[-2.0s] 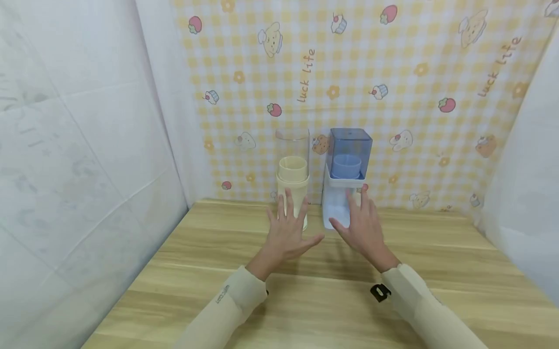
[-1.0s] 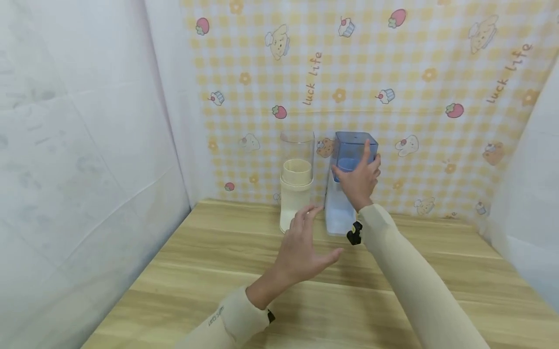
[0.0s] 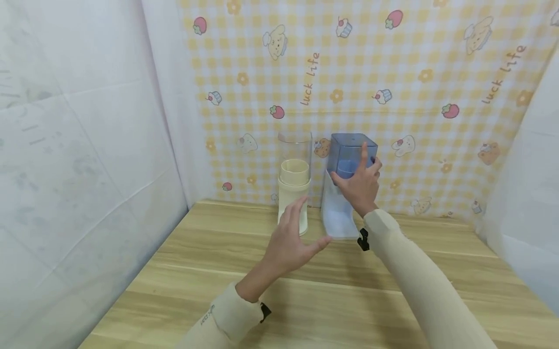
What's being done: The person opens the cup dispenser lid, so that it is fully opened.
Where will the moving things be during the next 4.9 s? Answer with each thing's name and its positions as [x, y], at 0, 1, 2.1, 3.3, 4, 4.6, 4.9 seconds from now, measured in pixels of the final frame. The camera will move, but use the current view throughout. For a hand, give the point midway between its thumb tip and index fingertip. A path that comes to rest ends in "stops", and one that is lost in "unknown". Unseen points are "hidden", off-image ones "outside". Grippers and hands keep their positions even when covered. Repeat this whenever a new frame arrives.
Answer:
translucent blue square dispenser lid: [353, 158] [354, 176] [349, 204] [350, 243] stops
pale blue cup dispenser stand: [340, 201] [341, 223] [337, 263] [336, 311] stops
left hand: [317, 216] [310, 217] [308, 229] [316, 271] stops
right hand: [346, 158] [359, 182] [370, 214] [376, 252] [375, 250] [371, 247] [371, 246]

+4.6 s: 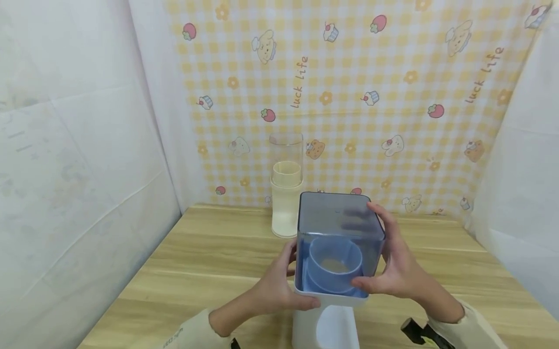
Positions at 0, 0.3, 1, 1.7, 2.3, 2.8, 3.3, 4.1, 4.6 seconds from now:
translucent blue square dispenser lid: [340, 238] [339, 238] [338, 235] [339, 235] [341, 234] [340, 235] [342, 236] [347, 232] [362, 222]
right hand: [359, 243] [359, 242] [359, 241] [358, 243] [362, 242] [361, 237] [362, 245] [368, 236] [382, 229]

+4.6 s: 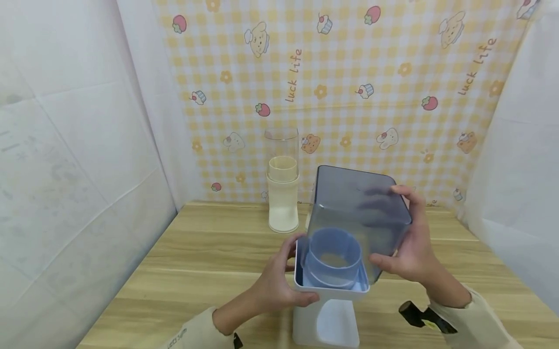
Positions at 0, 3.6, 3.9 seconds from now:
translucent blue square dispenser lid: [360, 216] hidden [419, 229]
pale blue cup dispenser stand: [329, 298] [320, 271] [321, 268]
left hand: [310, 266] [291, 236] [301, 241]

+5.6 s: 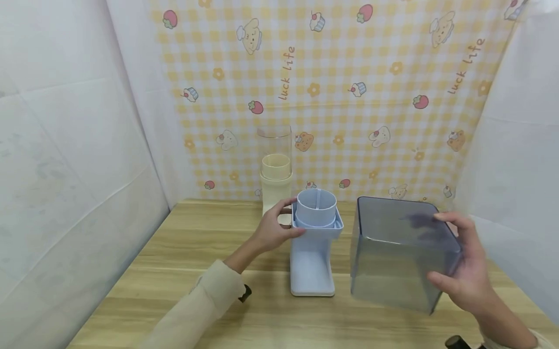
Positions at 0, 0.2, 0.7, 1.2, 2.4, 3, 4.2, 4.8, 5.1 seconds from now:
translucent blue square dispenser lid: [404, 252] [391, 252] [366, 264] [348, 276] [348, 275] [347, 275] [340, 267] [335, 256] [336, 252]
pale blue cup dispenser stand: [314, 240] [317, 234] [318, 222] [321, 213] [325, 200] [325, 197] [323, 191] stops
left hand: [299, 214] [301, 208] [306, 199] [308, 190] [312, 178] [311, 177] [312, 174] [310, 174] [305, 181]
right hand: [425, 245] [416, 247] [386, 260] [369, 272] [366, 271] [364, 272] [354, 265] [348, 252] [348, 247]

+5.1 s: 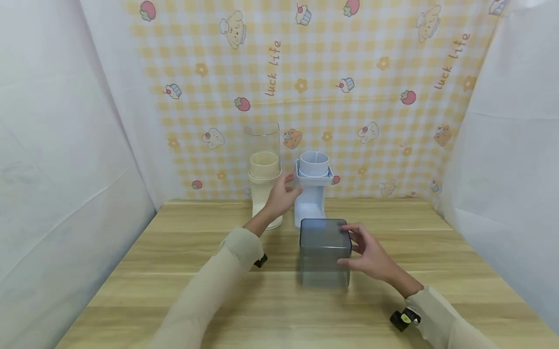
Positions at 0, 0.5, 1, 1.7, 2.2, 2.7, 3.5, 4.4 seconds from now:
translucent blue square dispenser lid: [325, 251] [323, 245] [320, 239] [313, 231] [313, 229] [314, 227] [308, 232] [308, 232]
left hand: [294, 180] [286, 195] [285, 208] [280, 212] [279, 212] [278, 216] [265, 212] [262, 214]
right hand: [338, 246] [337, 241] [335, 236] [330, 226] [330, 223] [331, 220] [332, 198] [282, 162]

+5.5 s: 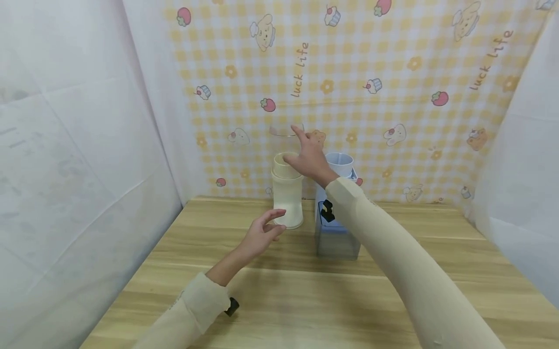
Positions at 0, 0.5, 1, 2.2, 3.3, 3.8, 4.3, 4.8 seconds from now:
cream cup dispenser with clear cover: [286, 176] [286, 176] [284, 179] [282, 192] [282, 230] [303, 267] [329, 283] [331, 281]
left hand: [282, 220] [278, 223] [278, 226] [269, 225] [244, 225] [248, 233] [272, 247] [298, 275]
right hand: [285, 139] [279, 143] [278, 145] [282, 154] [294, 188] [324, 225] [355, 243] [361, 240]

